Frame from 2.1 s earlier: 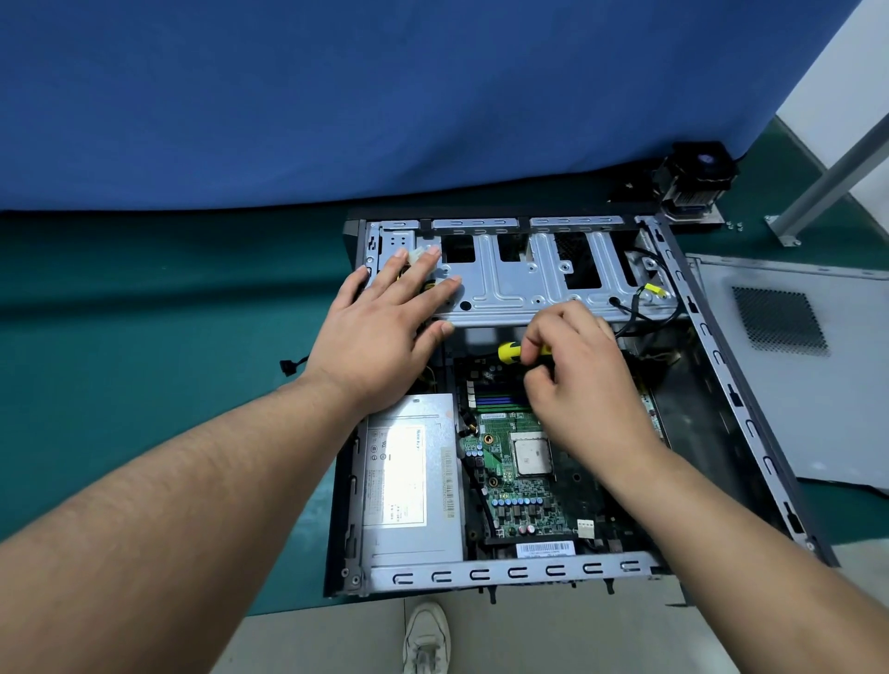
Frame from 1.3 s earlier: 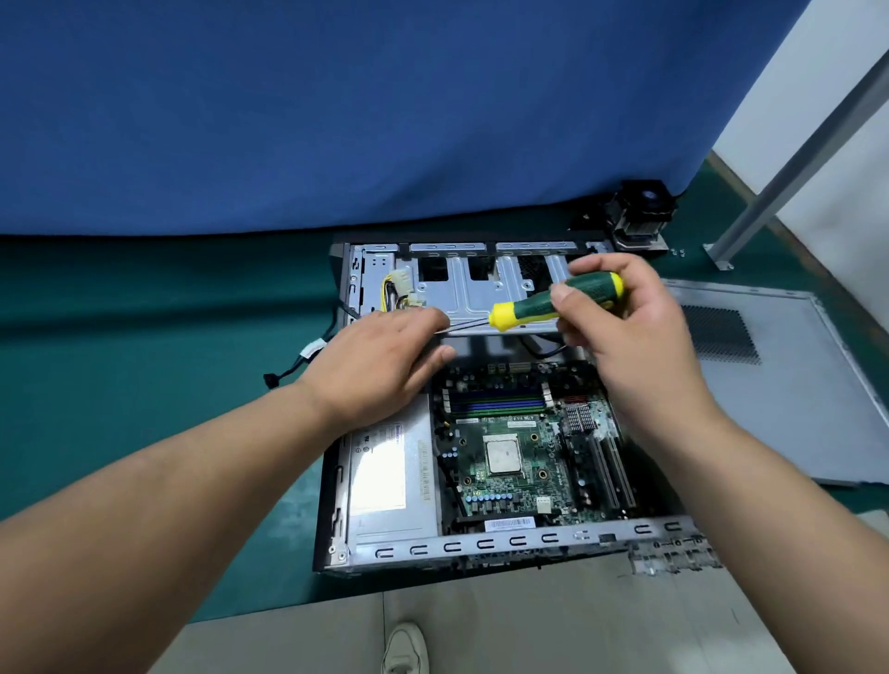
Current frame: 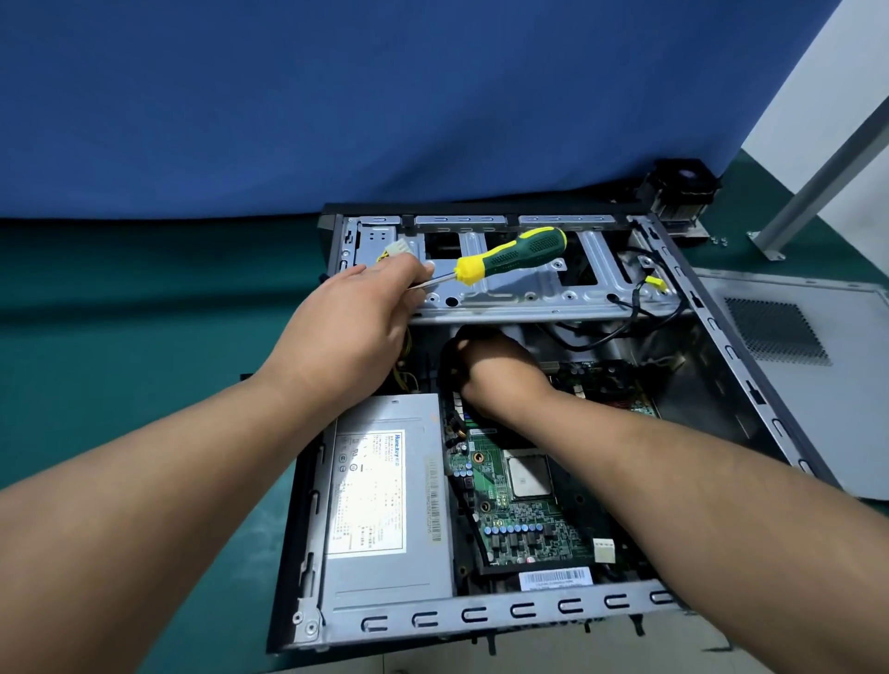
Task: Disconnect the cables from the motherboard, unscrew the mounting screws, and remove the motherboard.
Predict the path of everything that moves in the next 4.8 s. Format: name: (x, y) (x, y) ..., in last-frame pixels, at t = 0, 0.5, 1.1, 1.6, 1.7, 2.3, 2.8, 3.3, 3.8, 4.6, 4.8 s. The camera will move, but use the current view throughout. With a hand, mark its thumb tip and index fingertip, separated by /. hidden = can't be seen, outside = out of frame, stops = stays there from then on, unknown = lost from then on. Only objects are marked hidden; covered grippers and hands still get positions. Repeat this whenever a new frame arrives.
yellow and green screwdriver: (471, 268) (470, 269) (470, 268) (470, 269) (469, 268) (470, 271) (480, 272) (578, 195) (571, 204) stops
small silver screw: hidden hidden hidden hidden hidden hidden (595, 355) (803, 259) (659, 281) (635, 273) (637, 268)
left hand: (416, 280)/(423, 270) (415, 283)/(421, 275) (414, 282)/(421, 271) (416, 282)/(422, 273) (415, 282)/(422, 273) (415, 286)/(424, 273) (401, 300)/(430, 275) (532, 227)/(531, 211) (538, 217)/(537, 211) (534, 218)/(535, 226) (531, 224)/(534, 219)
right hand: (459, 372)/(447, 366) (462, 373)/(453, 364) (480, 372)/(453, 360) (473, 375)/(452, 361) (475, 377)/(452, 362) (471, 385)/(475, 382) (619, 362)/(599, 365) (794, 283)/(799, 278) (657, 286)/(656, 284) (650, 282)/(636, 281) (662, 291)/(653, 289)

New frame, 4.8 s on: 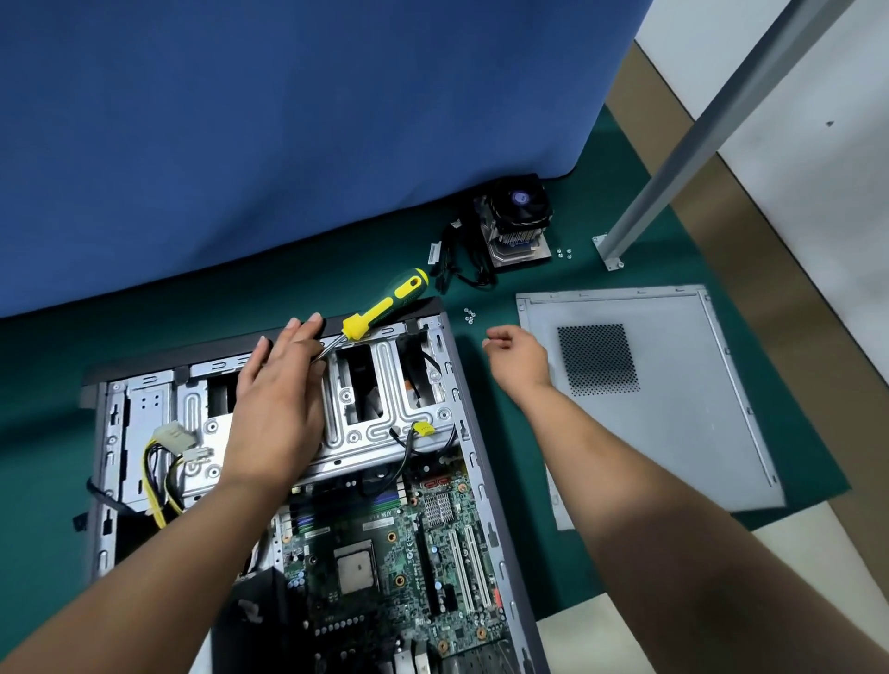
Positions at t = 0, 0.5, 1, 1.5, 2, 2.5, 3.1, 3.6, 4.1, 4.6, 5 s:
yellow and green screwdriver: (356, 325) (405, 420) (461, 451) (451, 421) (390, 409) (388, 374) (406, 400) (401, 422) (397, 423) (398, 407) (525, 397)
black fan cable with white connector: (283, 652) (283, 652) (283, 652) (283, 652) (283, 652) (283, 652) (292, 626) outside outside outside outside
left hand: (311, 362)/(322, 342) (336, 445)/(349, 425) (279, 567)/(292, 530) (238, 533)/(249, 485) (186, 516)/(194, 479) (209, 557)/(214, 521) (255, 659)/(260, 656) outside outside (262, 563)/(276, 520) (273, 510)/(276, 445)
right hand: (491, 345)/(487, 338) (437, 441)/(417, 365) (444, 477)/(473, 483) (439, 463)/(477, 452) (384, 458)/(409, 452) (371, 421)/(398, 415) (395, 446)/(423, 407) (398, 457)/(423, 423) (399, 459)/(422, 429) (391, 443)/(424, 431) (514, 424)/(519, 433)

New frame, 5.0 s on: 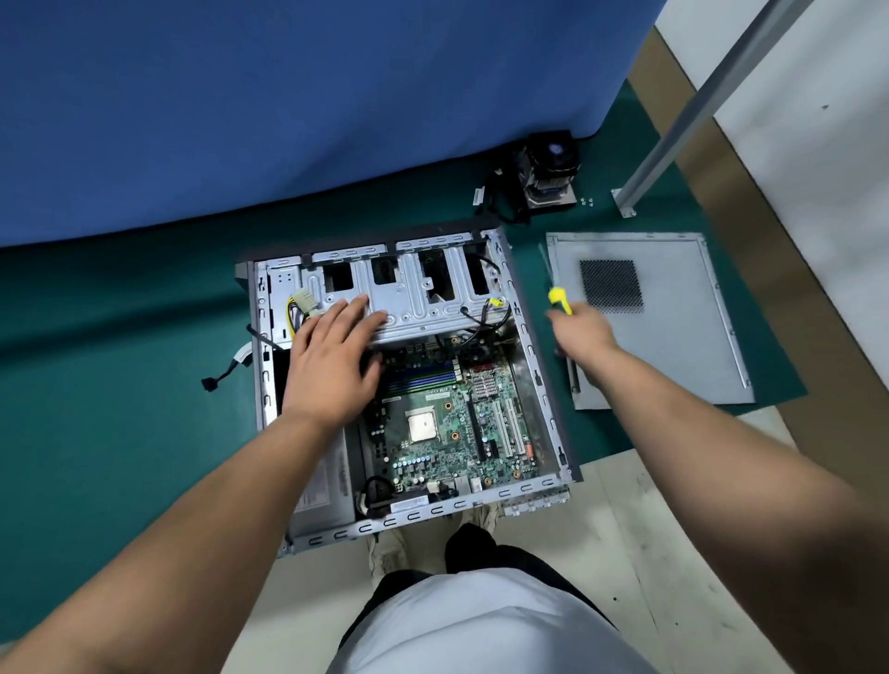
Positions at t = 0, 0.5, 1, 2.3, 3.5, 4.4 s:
yellow and green screwdriver: (558, 296) (550, 324) (543, 328) stops
green motherboard: (444, 420) (444, 420) (444, 420) (445, 418) (440, 405) (430, 389)
left hand: (377, 357)/(380, 311) (367, 363)/(378, 310) (373, 360)/(384, 318) (407, 426)/(407, 420) (340, 396)/(351, 375) (347, 397)/(354, 381)
right hand: (549, 315)/(551, 326) (546, 353)/(560, 343) (531, 320)/(536, 308) (475, 432)/(483, 430) (467, 472)/(439, 453) (434, 445)/(423, 414)

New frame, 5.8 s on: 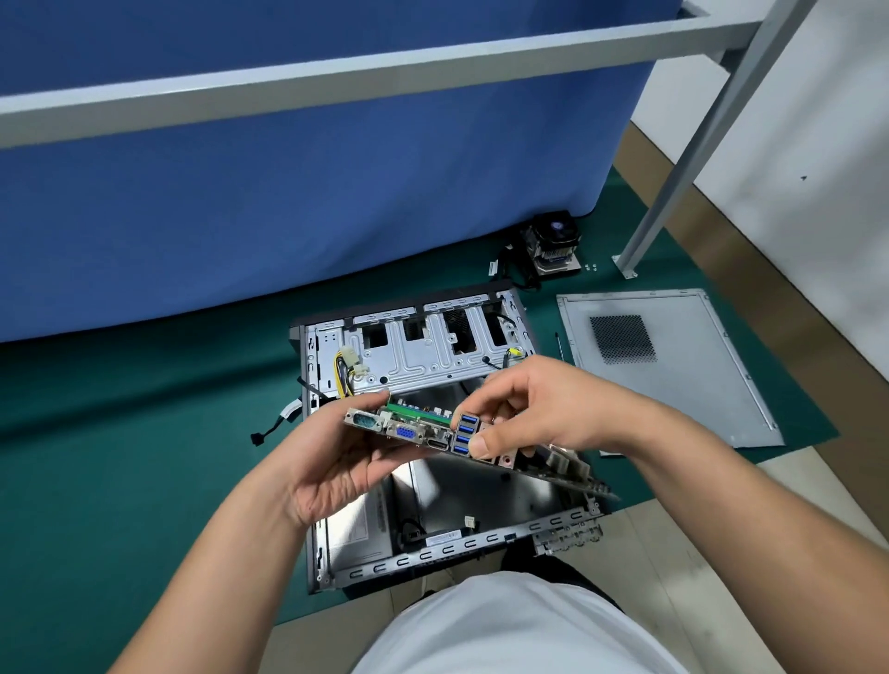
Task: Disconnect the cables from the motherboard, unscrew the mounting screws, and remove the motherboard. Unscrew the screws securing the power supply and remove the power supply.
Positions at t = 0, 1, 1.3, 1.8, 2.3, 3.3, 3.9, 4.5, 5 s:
green motherboard: (465, 439) (595, 313) (670, 366) (661, 363) stops
black cable with yellow connector: (506, 360) (506, 360) (506, 360) (506, 360) (506, 360) (504, 362) (466, 342) (464, 336) (455, 340)
left hand: (394, 398)/(423, 421) (592, 309)/(568, 292) (648, 368)/(627, 371) (653, 389)/(611, 368) (629, 409)/(650, 366) (494, 383)/(486, 369) (472, 350)/(467, 347) (464, 319)/(453, 320) (460, 327)/(454, 323)
right hand: (472, 445)/(455, 418) (631, 339)/(642, 363) (693, 384)/(725, 400) (688, 374)/(733, 369) (686, 390)/(673, 364) (538, 351)/(533, 344) (468, 364)/(468, 374) (469, 358)/(466, 340) (469, 360)/(459, 361)

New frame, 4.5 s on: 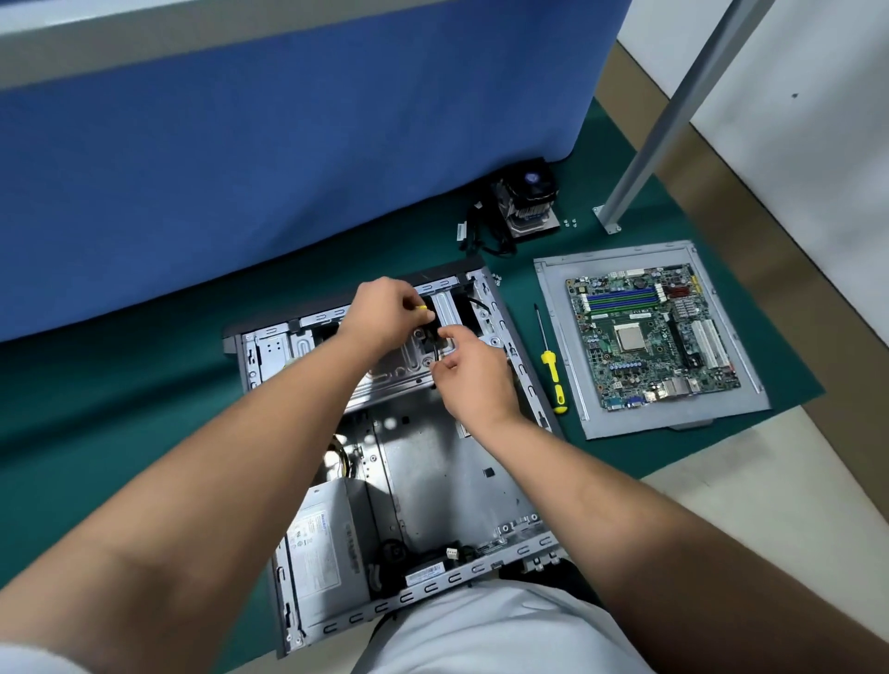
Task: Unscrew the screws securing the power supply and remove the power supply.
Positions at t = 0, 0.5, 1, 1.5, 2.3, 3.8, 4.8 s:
open metal computer case: (393, 438) (393, 438) (393, 438) (393, 438) (393, 438) (407, 434) (361, 434)
black cable with yellow connector: (432, 333) (422, 338) (426, 343) (431, 356) (434, 360) (322, 381) (322, 381)
left hand: (430, 313)/(418, 313) (427, 321)/(419, 318) (419, 321)/(414, 325) (414, 349)/(412, 350) (395, 370)/(417, 333) (341, 413)/(329, 373) (299, 453)/(299, 388)
right hand: (439, 363)/(435, 340) (440, 363)/(428, 363) (441, 370)/(426, 355) (436, 374)/(429, 352) (492, 379)/(493, 333) (513, 408)/(526, 339) (486, 334)/(456, 321)

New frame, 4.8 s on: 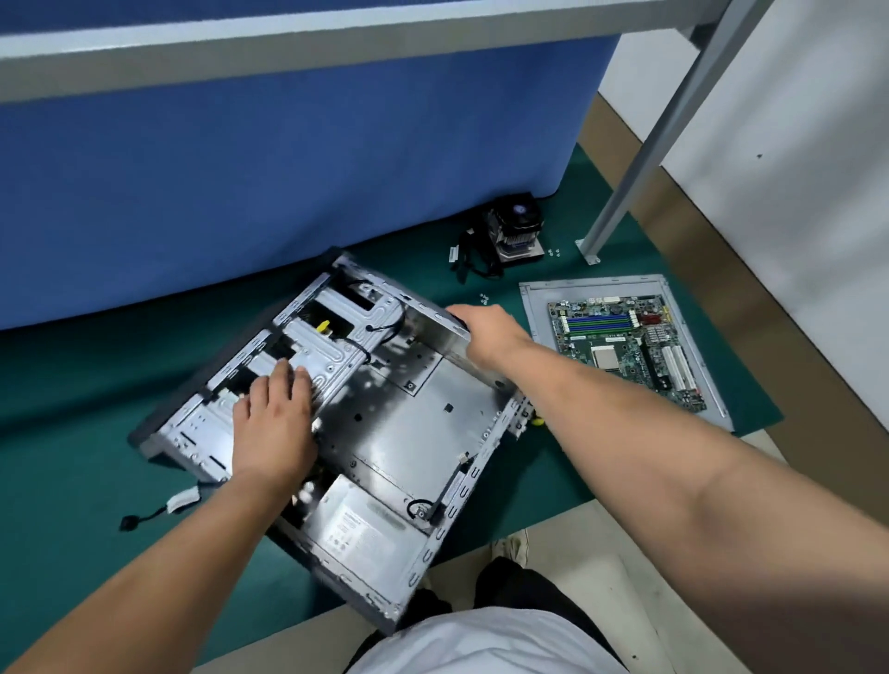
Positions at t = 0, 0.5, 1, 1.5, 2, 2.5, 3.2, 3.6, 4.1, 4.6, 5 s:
yellow and green screwdriver: (523, 365) (523, 365) (523, 365) (523, 365) (523, 365) (523, 365) (523, 365) (531, 371) (534, 346) (528, 369) (526, 358)
black fan cable with white connector: (418, 509) (418, 509) (418, 509) (418, 509) (418, 509) (418, 509) (439, 455) (453, 442) (448, 453) stops
left hand: (286, 445)/(292, 383) (336, 431)/(338, 385) (346, 456)/(328, 444) (361, 478)/(331, 477) (372, 473)/(335, 482) (416, 446)/(410, 447) (417, 432)/(412, 425) (415, 429)/(416, 404) (443, 364)/(445, 349) (439, 348)/(447, 359) (443, 355)/(449, 358)
right hand: (470, 340)/(444, 328) (448, 380)/(437, 352) (446, 468)/(460, 479) (466, 431)/(472, 435) (466, 419)/(463, 423) (490, 454)/(486, 434) (488, 382)/(482, 379) (528, 412)/(528, 391) (555, 391)/(548, 380) (577, 381)/(564, 378) (579, 367)/(564, 362)

